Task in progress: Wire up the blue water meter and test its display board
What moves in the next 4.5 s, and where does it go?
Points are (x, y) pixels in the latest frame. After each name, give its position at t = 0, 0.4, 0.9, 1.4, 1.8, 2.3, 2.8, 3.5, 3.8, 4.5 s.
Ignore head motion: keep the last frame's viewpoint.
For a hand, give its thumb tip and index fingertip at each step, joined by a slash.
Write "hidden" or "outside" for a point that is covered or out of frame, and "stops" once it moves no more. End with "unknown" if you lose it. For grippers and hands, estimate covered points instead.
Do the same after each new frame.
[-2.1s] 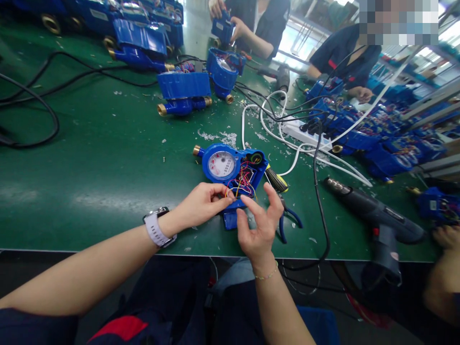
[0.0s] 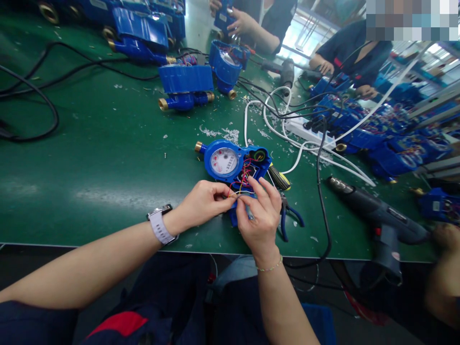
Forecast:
right hand: (242, 199)/(237, 200) (242, 199)/(237, 201) (243, 199)/(237, 200) (242, 199)/(239, 202) (243, 201)/(240, 205) (247, 203)/(242, 205) (241, 201)/(238, 203) (274, 204)/(270, 206) (250, 207)/(254, 199) (256, 209)/(258, 204)

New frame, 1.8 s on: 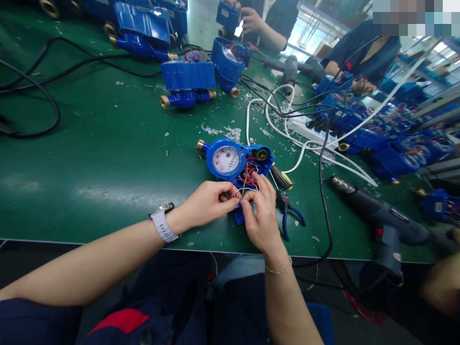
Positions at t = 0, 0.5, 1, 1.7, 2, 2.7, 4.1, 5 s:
display board in blue case: (239, 212) (241, 211) (238, 212) (243, 207) (241, 210) (241, 213) (250, 216) (251, 209)
left hand: (239, 201)/(239, 203) (238, 199)/(238, 202) (243, 196)/(235, 202) (245, 203)/(238, 198) (242, 195)/(234, 204) (245, 199)/(242, 197) (245, 219)/(250, 189) (247, 207)/(251, 194)
right hand: (245, 200)/(242, 204) (249, 203)/(244, 204) (243, 200)/(240, 202) (277, 203)/(272, 205) (251, 206)/(256, 198) (258, 208)/(260, 203) (254, 227)/(262, 215) (237, 220)/(272, 199)

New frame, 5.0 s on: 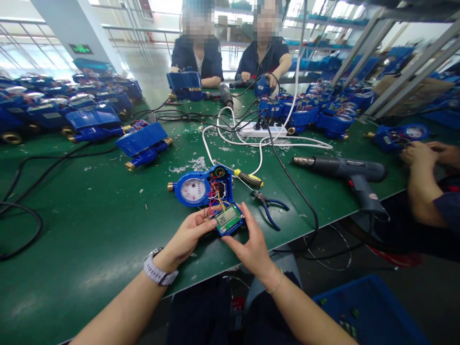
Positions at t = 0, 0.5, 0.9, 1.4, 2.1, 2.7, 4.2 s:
display board in blue case: (229, 219) (225, 222) (224, 222) (217, 224) (218, 224) (218, 223) (232, 213)
gray heat gun: (349, 170) (349, 170) (349, 170) (349, 170) (349, 170) (349, 170) (353, 179)
left hand: (221, 220)/(225, 207) (220, 218)/(223, 210) (217, 217)/(221, 213) (207, 204)/(214, 211) (208, 213)/(213, 213) (189, 204)/(190, 206) (183, 203)/(177, 190)
right hand: (224, 234)/(242, 203) (227, 234)/(238, 205) (226, 233)/(235, 205) (227, 235)/(231, 208) (228, 234)/(232, 208) (231, 231)/(233, 208) (349, 205)/(354, 204)

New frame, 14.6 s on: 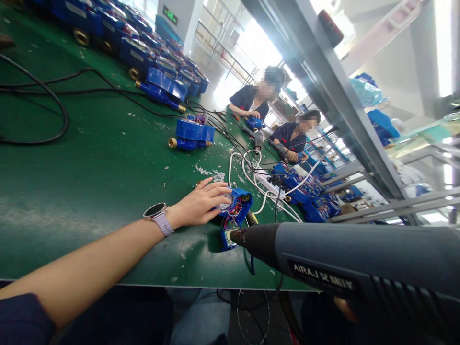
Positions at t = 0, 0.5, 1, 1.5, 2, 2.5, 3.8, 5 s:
gray heat gun: hidden hidden (370, 284) (318, 262) (312, 245) stops
green-handled screwdriver: hidden hidden (250, 236) (250, 236) (250, 236) (250, 236) (255, 241) (253, 247)
blue-handled cutting pliers: (252, 261) (252, 261) (252, 261) (252, 261) (252, 261) (252, 246) (277, 247) (277, 247)
left hand: (220, 209)/(231, 204) (220, 209)/(230, 204) (219, 209)/(229, 204) (218, 208)/(231, 202) (218, 207)/(232, 201) (217, 213)/(233, 203) (227, 241)/(222, 234) (223, 241)/(218, 236)

